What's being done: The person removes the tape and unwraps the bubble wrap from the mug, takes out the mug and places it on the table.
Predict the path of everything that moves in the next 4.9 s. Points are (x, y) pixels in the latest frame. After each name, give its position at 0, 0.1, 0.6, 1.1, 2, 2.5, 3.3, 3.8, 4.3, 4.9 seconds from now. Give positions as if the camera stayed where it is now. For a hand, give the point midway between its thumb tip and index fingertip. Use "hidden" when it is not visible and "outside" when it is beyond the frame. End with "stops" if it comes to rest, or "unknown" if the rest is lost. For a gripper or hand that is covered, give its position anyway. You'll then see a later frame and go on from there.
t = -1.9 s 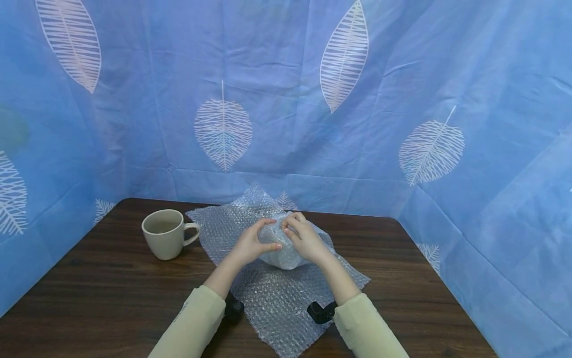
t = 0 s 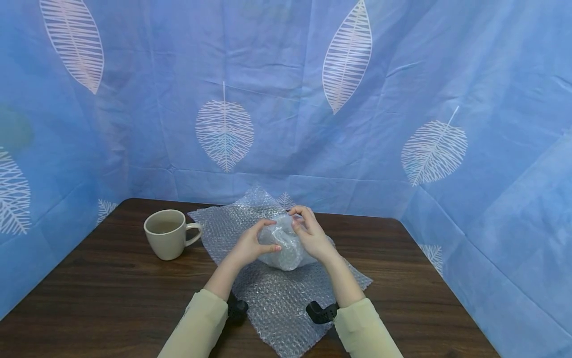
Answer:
right hand: (297, 218) (298, 218) (300, 228) (306, 231) (304, 240) (303, 242) (307, 240) (315, 235) (329, 230) (325, 240)

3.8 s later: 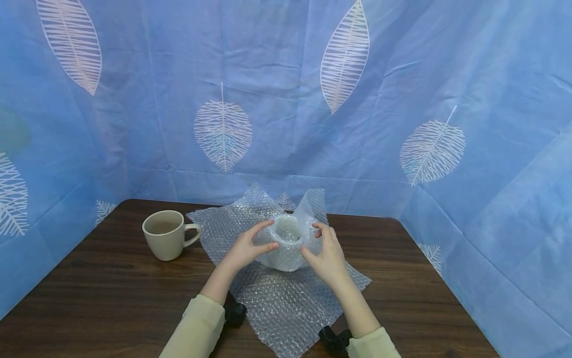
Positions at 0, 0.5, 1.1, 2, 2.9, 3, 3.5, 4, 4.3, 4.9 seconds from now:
clear bubble wrap sheet: (290, 241) (291, 241) (294, 243) (295, 244) (291, 243) (291, 244) (289, 246) (289, 249) (288, 250) (288, 255)
right hand: (313, 235) (327, 230) (323, 239) (323, 245) (322, 252) (322, 253) (329, 262) (330, 268) (328, 273) (327, 279)

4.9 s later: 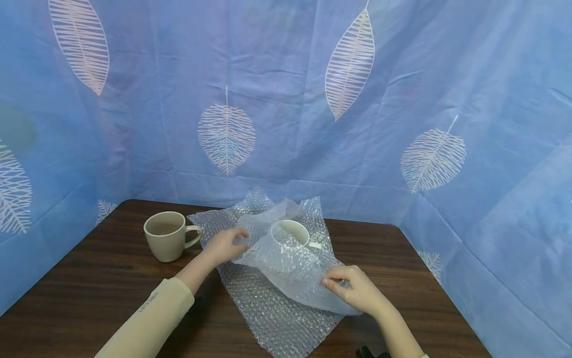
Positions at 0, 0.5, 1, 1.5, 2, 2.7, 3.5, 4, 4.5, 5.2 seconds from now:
clear bubble wrap sheet: (289, 259) (290, 262) (288, 265) (288, 267) (288, 267) (288, 265) (288, 267) (288, 268) (286, 273) (286, 277)
left hand: (256, 241) (255, 255) (252, 261) (251, 264) (252, 265) (251, 262) (245, 260) (251, 270) (248, 278) unknown
right hand: (327, 283) (333, 272) (333, 281) (331, 287) (330, 288) (330, 282) (335, 287) (335, 289) (336, 292) unknown

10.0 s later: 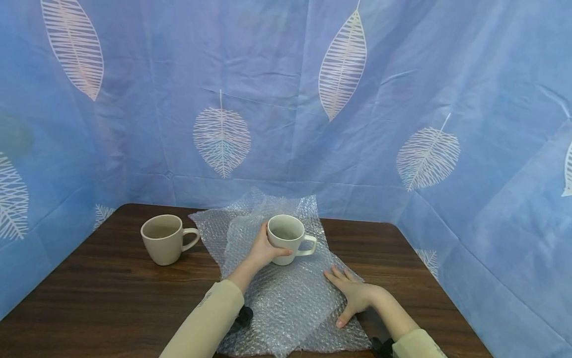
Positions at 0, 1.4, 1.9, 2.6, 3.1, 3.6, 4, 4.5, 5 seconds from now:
white ceramic mug: (286, 240) (275, 230) (273, 230) (255, 233) (241, 238) (219, 242) (205, 246) (196, 253) (190, 257)
left hand: (289, 234) (279, 225) (276, 226) (260, 230) (245, 235) (224, 239) (209, 241) (199, 247) (193, 253)

